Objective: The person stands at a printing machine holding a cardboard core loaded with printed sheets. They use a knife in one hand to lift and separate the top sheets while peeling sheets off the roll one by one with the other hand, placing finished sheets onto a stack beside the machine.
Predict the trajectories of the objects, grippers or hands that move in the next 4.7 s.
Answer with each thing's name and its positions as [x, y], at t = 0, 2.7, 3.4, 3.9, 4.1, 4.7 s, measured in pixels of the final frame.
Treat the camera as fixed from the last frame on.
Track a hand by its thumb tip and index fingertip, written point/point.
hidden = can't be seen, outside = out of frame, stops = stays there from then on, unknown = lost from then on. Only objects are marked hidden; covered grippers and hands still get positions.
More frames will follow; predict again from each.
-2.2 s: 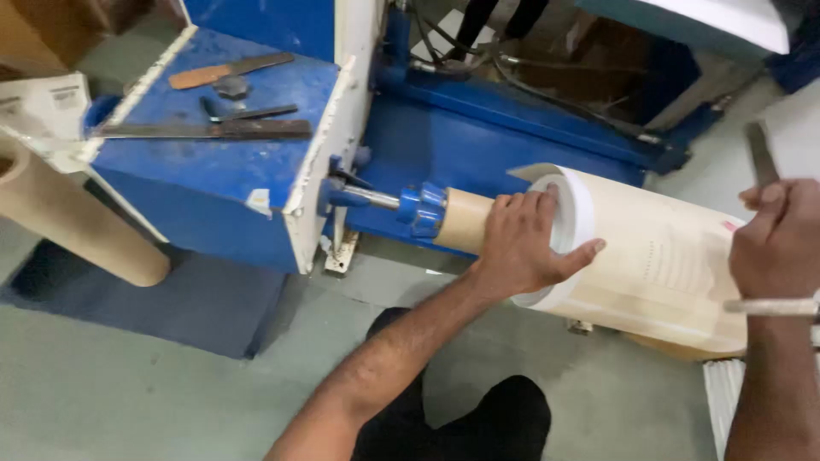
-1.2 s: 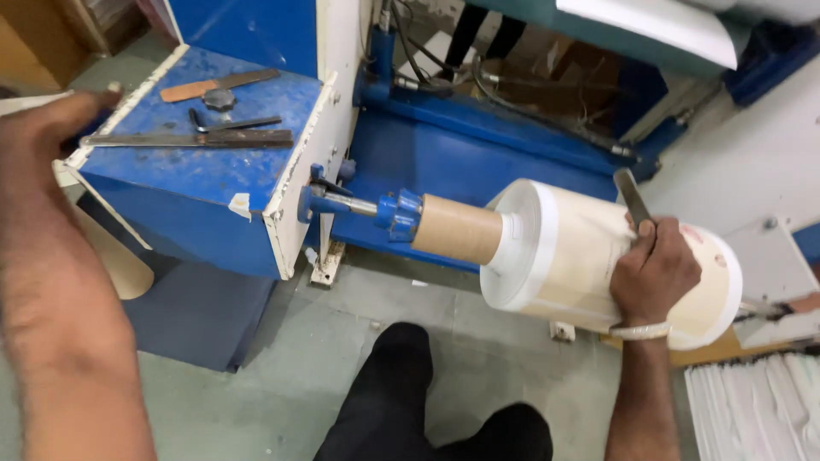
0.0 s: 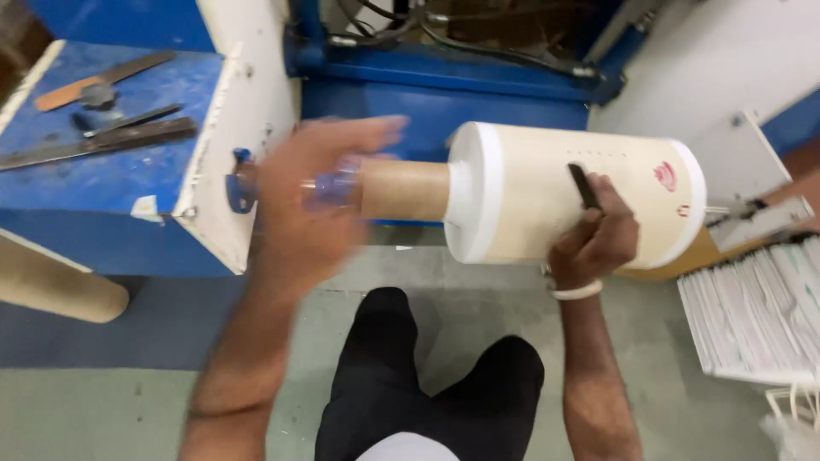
wooden-handled knife: [589, 200] outside outside outside outside [625, 348]
roll of printed sheets on a cardboard core: [564, 199] hidden [560, 223] [552, 208] [574, 198] [564, 202]
white paper sheet: hidden outside outside [598, 420] [588, 427] [632, 415]
right hand: [598, 204]/[596, 187] outside outside outside outside [628, 358]/[613, 356]

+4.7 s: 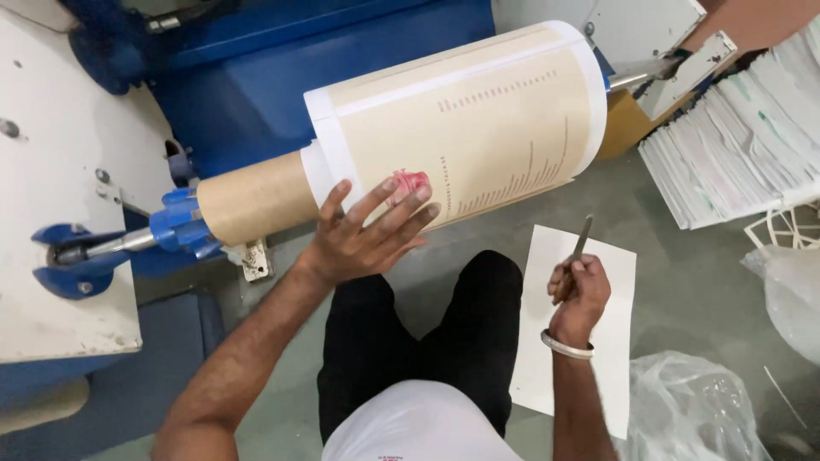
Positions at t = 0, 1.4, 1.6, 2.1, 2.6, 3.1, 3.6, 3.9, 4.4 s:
wooden-handled knife: [577, 254] [564, 187] [561, 179] [456, 231] [584, 168] [530, 198] [482, 200] [546, 189] [569, 141]
roll of printed sheets on a cardboard core: [448, 134] [467, 137] [461, 137] [465, 126] [464, 134] [463, 138] [457, 133] stops
bunch of cream printed sheets: hidden [475, 48] [466, 46] [475, 98] [464, 46] [454, 49] [448, 93] [439, 29] [437, 74]
left hand: [431, 243]/[434, 207] [355, 92]/[374, 71] [353, 81]/[370, 65] [387, 169]/[400, 158] [345, 90]/[363, 73] [344, 98]/[361, 80] [396, 155]/[395, 145] [356, 59]/[355, 50] [377, 133]/[385, 119]
right hand: [581, 263]/[568, 266] [559, 196]/[551, 186] [567, 187]/[555, 174] [473, 232]/[457, 216] [580, 172]/[572, 158] [521, 221]/[495, 204] [503, 196]/[497, 181] [540, 205]/[523, 191] [550, 171]/[537, 163]

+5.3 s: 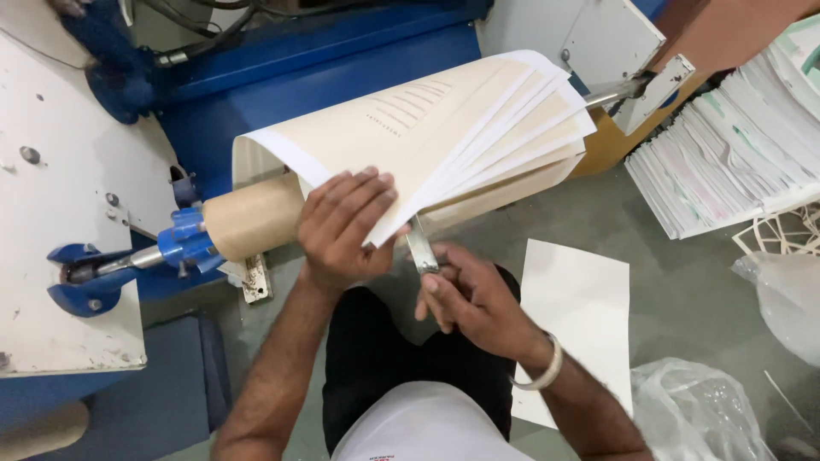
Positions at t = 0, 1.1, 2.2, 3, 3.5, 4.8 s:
wooden-handled knife: [427, 262] [538, 186] [471, 235] [517, 193] [475, 231] [485, 209]
roll of printed sheets on a cardboard core: [438, 154] [436, 163] [429, 163] [433, 164] [435, 166] [438, 170]
bunch of cream printed sheets: [416, 134] [412, 90] [406, 130] [418, 85] [408, 132] [404, 123]
left hand: [390, 198]/[391, 188] [333, 111]/[339, 100] [374, 186]/[378, 173] [341, 108]/[336, 109] [376, 187]/[378, 169] [360, 156]/[353, 149]
right hand: [439, 268]/[424, 253] [534, 193]/[527, 182] [470, 237]/[456, 221] [513, 203]/[505, 189] [478, 235]/[461, 221] [479, 228]/[466, 214]

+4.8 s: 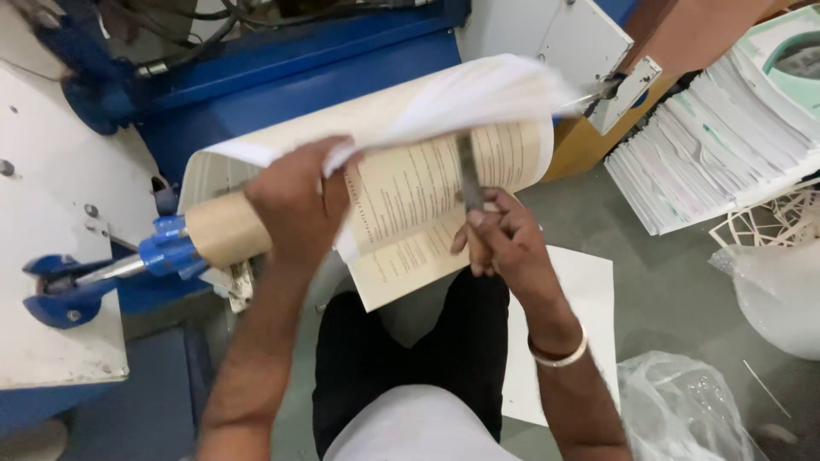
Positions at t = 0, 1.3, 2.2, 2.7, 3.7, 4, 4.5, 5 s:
wooden-handled knife: [473, 202] [456, 227] [515, 189] [492, 192] [496, 181] [494, 193] [451, 227] [529, 157]
bunch of cream printed sheets: [391, 118] [387, 134] [380, 82] [398, 66] [382, 134] [394, 71] [396, 136] [386, 116]
left hand: [348, 151]/[341, 144] [362, 193]/[360, 174] [325, 100]/[324, 84] [322, 107]/[325, 90] [365, 185]/[367, 162] [342, 109]/[335, 88] [374, 203]/[375, 179] [335, 149]/[342, 129]
right hand: [467, 221]/[454, 208] [462, 227]/[444, 212] [513, 192]/[502, 179] [487, 203]/[477, 189] [505, 181]/[494, 172] [493, 207]/[481, 192] [452, 224]/[436, 207] [516, 164]/[504, 154]

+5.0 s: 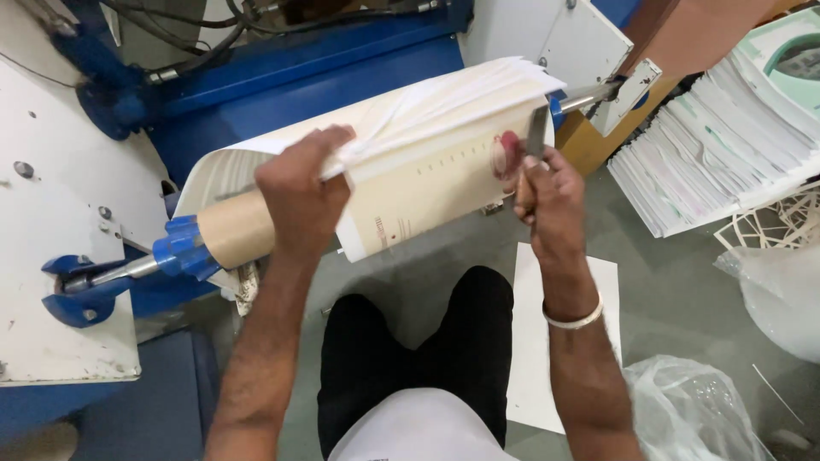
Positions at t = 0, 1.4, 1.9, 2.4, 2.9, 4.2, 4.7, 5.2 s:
wooden-handled knife: [530, 160] [511, 161] [526, 183] [511, 206] [444, 226] [534, 165] [517, 190] [474, 204]
bunch of cream printed sheets: [391, 122] [391, 135] [386, 99] [391, 93] [388, 145] [389, 129] [379, 92] [397, 115]
left hand: [342, 154]/[350, 135] [348, 173]/[352, 147] [327, 124]/[333, 106] [333, 131]/[328, 112] [373, 195]/[368, 179] [343, 162]/[345, 137] [321, 119]/[321, 101] [343, 154]/[334, 134]
right hand: [518, 167]/[506, 157] [515, 171]/[504, 161] [521, 184]/[511, 173] [495, 219]/[479, 207] [459, 209]/[446, 204] [518, 177]/[505, 170] [512, 191]/[501, 184] [473, 216]/[459, 206]

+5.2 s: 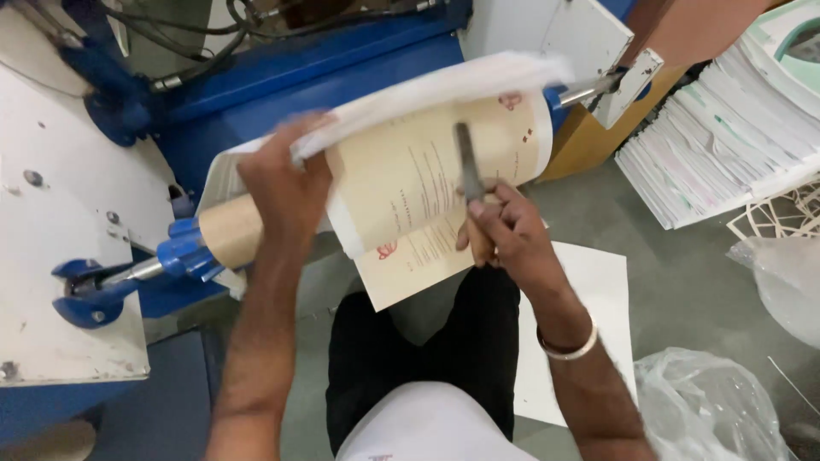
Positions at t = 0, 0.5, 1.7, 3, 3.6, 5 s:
wooden-handled knife: [473, 193] [444, 228] [538, 151] [531, 158] [519, 173] [521, 160]
bunch of cream printed sheets: [391, 105] [388, 141] [388, 100] [388, 88] [382, 72] [377, 78]
left hand: [338, 147]/[329, 127] [373, 194]/[360, 171] [327, 136]/[334, 114] [313, 130]/[323, 105] [322, 105]/[318, 87] [318, 113]/[312, 91]
right hand: [472, 206]/[458, 196] [447, 224]/[431, 211] [523, 164]/[512, 155] [528, 164]/[516, 153] [516, 174]/[504, 166] [523, 166]/[511, 156]

